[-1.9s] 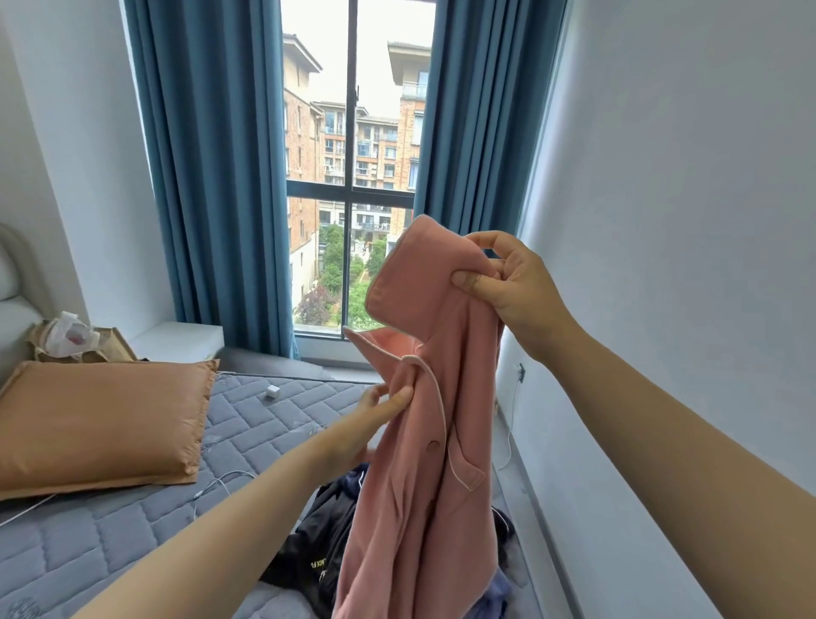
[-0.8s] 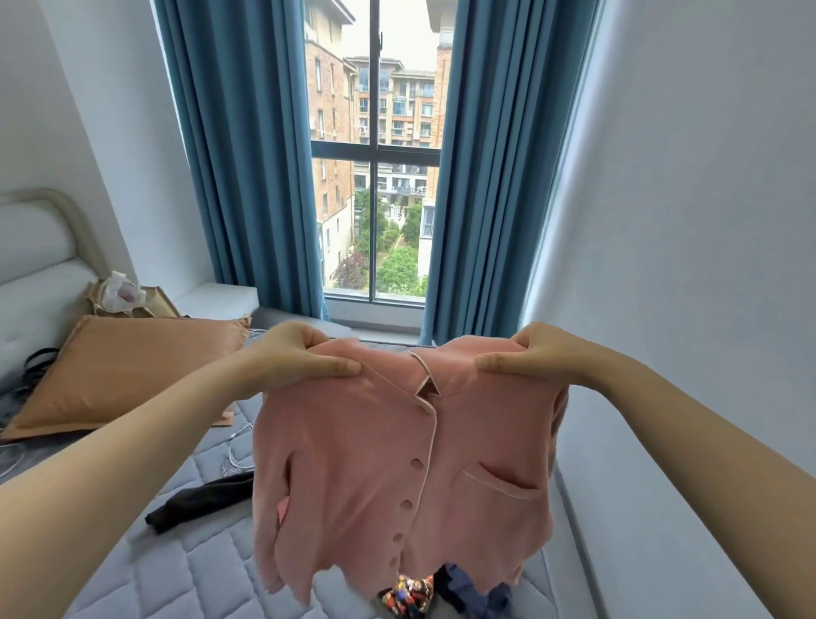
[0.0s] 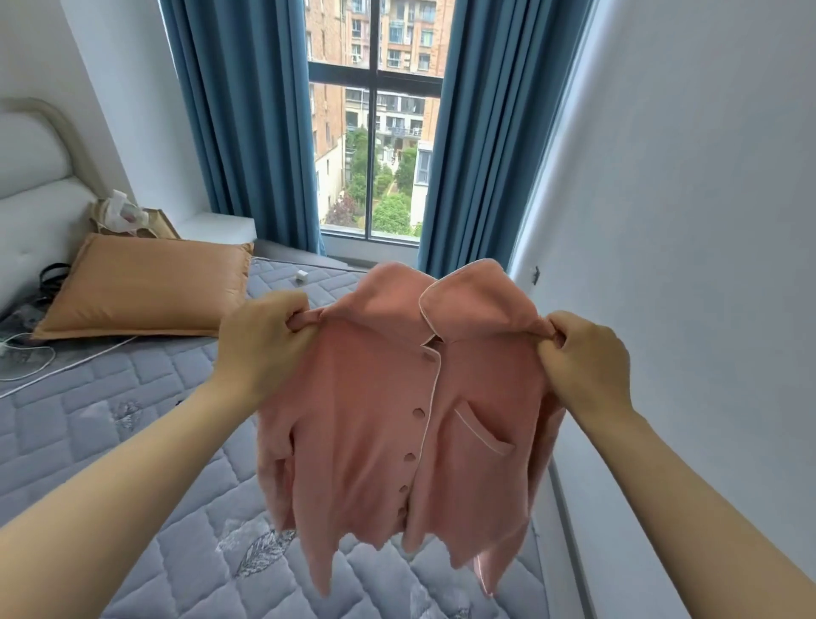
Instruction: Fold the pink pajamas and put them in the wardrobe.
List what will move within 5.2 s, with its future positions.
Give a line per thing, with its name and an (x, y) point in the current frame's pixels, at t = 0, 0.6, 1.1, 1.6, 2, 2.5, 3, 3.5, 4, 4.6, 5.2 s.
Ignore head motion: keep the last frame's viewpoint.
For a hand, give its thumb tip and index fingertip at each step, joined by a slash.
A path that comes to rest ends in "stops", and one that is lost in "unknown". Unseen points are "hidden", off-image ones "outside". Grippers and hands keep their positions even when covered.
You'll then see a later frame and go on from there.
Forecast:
pink pajama top: (411, 408) (409, 476) (405, 479) (407, 485) (395, 434) (385, 472) (383, 482) (390, 482) (386, 494) (382, 498) (394, 485)
left hand: (312, 311)/(287, 331) (291, 355)/(284, 374) (300, 446)/(290, 413) (308, 399)/(313, 377) (348, 363)/(352, 354) (319, 477)/(316, 474) (316, 554)/(307, 559) (310, 583)/(307, 584) (295, 612)/(286, 611) (390, 550)/(390, 538) (425, 542)/(411, 532)
right hand: (547, 334)/(554, 354) (570, 392)/(539, 388) (498, 457)/(581, 389) (488, 419)/(540, 367) (427, 368)/(445, 334) (384, 486)/(391, 466) (354, 552)/(354, 553) (428, 601)/(423, 578) outside/(440, 608) (465, 561)/(480, 556) (522, 550)/(533, 548)

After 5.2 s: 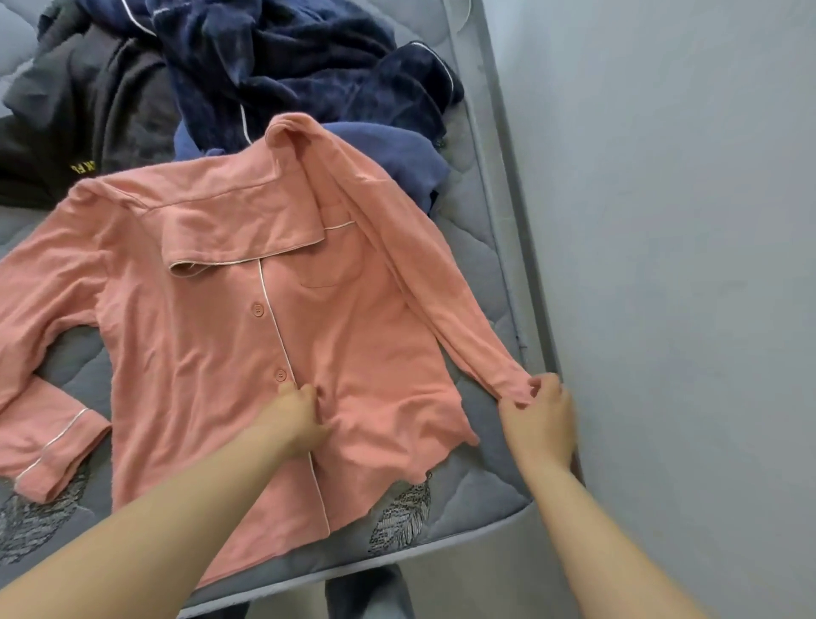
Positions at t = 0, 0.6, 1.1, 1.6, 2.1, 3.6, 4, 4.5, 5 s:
pink pajama top: (261, 338) (269, 340) (299, 348) (287, 324) (280, 298) (268, 252) (272, 250) (281, 240) (315, 234)
left hand: (341, 418)/(316, 397) (335, 428)/(327, 390) (353, 280)/(355, 258) (334, 190)/(360, 136) (272, 175)/(257, 144) (346, 141)/(361, 90) (358, 136)/(355, 131) (379, 65)/(370, 68) (382, 81)/(373, 83)
right hand: (511, 401)/(527, 389) (501, 448)/(508, 465) (452, 332)/(470, 313) (537, 255)/(540, 264) (344, 215)/(349, 210) (401, 176)/(409, 153) (409, 192)/(408, 181) (476, 167)/(495, 188) (602, 181)/(603, 180)

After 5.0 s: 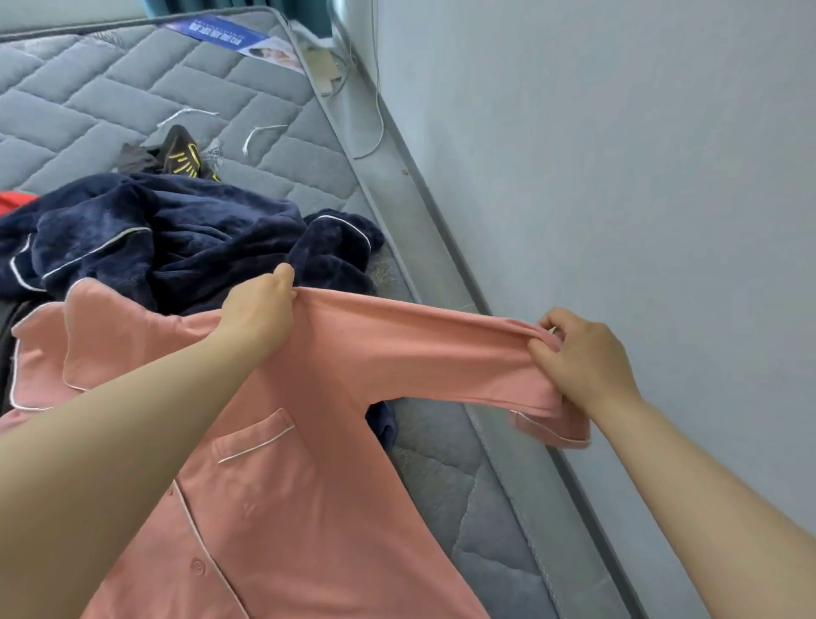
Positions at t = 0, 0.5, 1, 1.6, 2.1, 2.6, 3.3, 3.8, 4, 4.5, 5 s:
pink pajama top: (242, 479) (268, 475) (314, 515) outside outside outside outside (120, 585) (139, 566) (146, 558) (134, 543)
left hand: (289, 283)/(279, 290) (358, 309)/(362, 287) (507, 313)/(503, 314) (512, 382)/(496, 362) outside outside outside (4, 549)/outside (19, 538)/(11, 543) (27, 548)/(20, 544) outside
right hand: (534, 337)/(535, 333) (541, 347)/(577, 355) (614, 407)/(628, 414) (755, 451)/(777, 483) (223, 484)/(212, 509) outside (189, 456)/(194, 448) (169, 406)/(168, 416) (166, 407)/(174, 411) (133, 436)/(138, 397) outside

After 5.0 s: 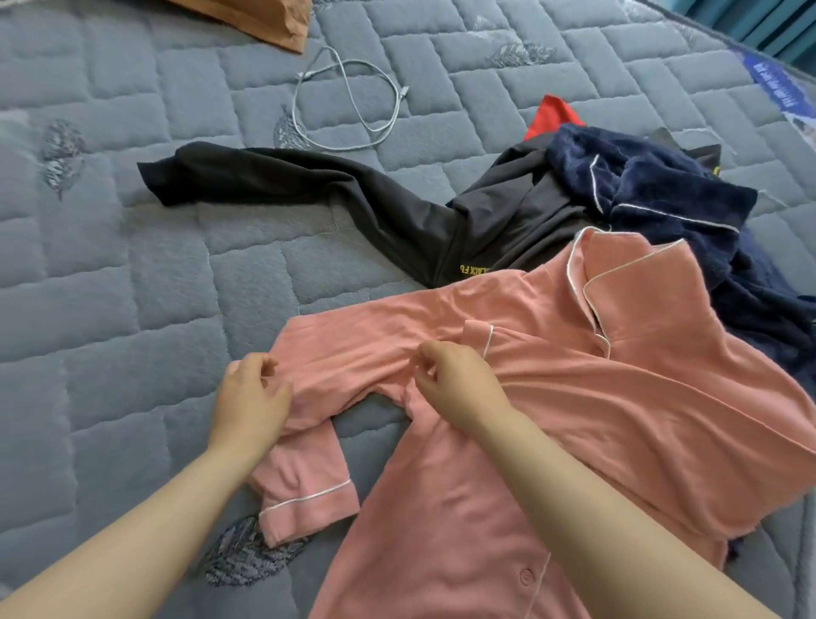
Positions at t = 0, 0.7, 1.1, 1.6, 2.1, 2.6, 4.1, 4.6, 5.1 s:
pink pajama top: (548, 447) (464, 399) (461, 383) (467, 403) (464, 408) (519, 483) (591, 518) (588, 507) (577, 480)
left hand: (281, 383)/(273, 368) (211, 426)/(233, 423) (185, 375)/(182, 339) (188, 297)/(191, 299) (130, 256)/(141, 255) (316, 268)/(300, 326) (565, 389)/(553, 363) (546, 353)/(542, 357) (557, 354)/(549, 330)
right hand: (424, 365)/(413, 362) (294, 333)/(292, 340) (302, 295)/(287, 265) (294, 347)/(301, 310) (367, 351)/(376, 339) (471, 340)/(462, 328) (808, 472)/(791, 481) (780, 486)/(798, 528) (781, 469)/(777, 485)

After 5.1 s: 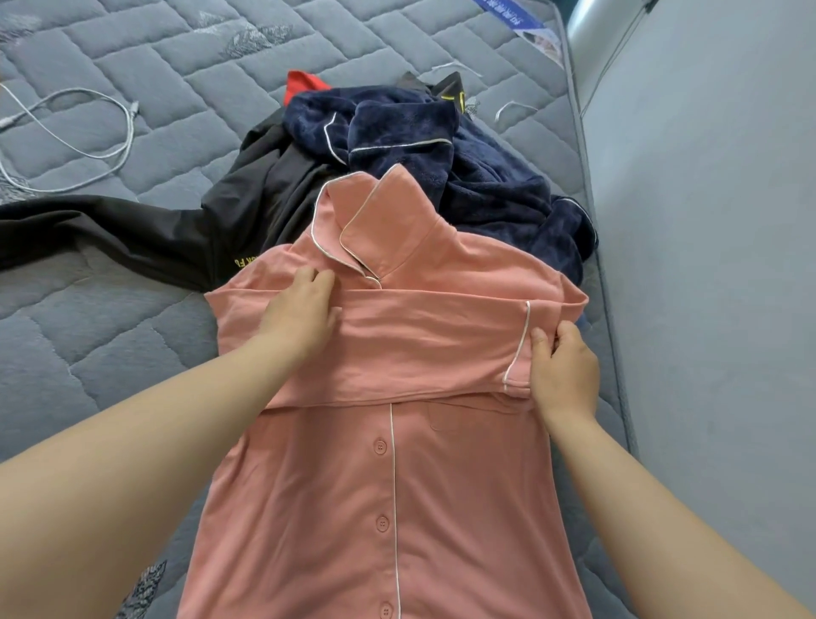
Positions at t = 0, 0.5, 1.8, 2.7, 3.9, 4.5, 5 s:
pink pajama top: (389, 415) (391, 406) (381, 360) (383, 371) (377, 615) (383, 605) (386, 605)
left hand: (338, 308)/(328, 289) (323, 296)/(317, 289) (337, 191)/(328, 199) (309, 293)/(291, 253) outside outside outside
right hand: (540, 330)/(544, 344) (526, 310)/(540, 294) (419, 203)/(395, 186) (428, 301)/(460, 268) (519, 582)/(500, 567) outside outside

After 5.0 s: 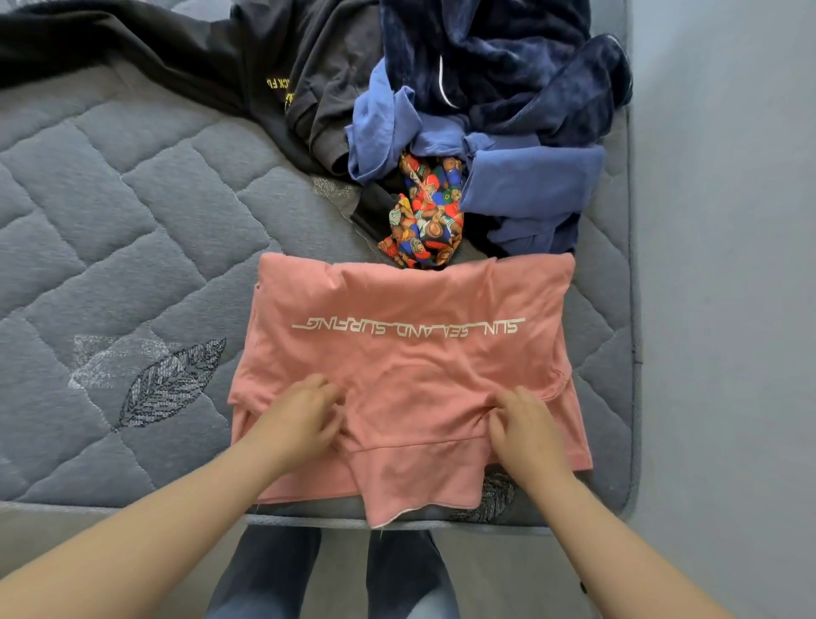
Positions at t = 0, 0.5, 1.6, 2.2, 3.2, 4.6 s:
pink pajama top: (411, 376) (412, 387) (444, 364) (455, 369) (449, 356) (322, 376)
left hand: (342, 409)/(341, 403) (377, 291)/(371, 252) (526, 300)/(528, 277) (583, 299)/(573, 283) (571, 277)/(572, 266) (248, 287)/(258, 288)
right hand: (494, 409)/(489, 402) (511, 290)/(518, 252) (577, 382)/(568, 400) (596, 379)/(585, 389) (577, 383)/(591, 406) (229, 399)/(244, 403)

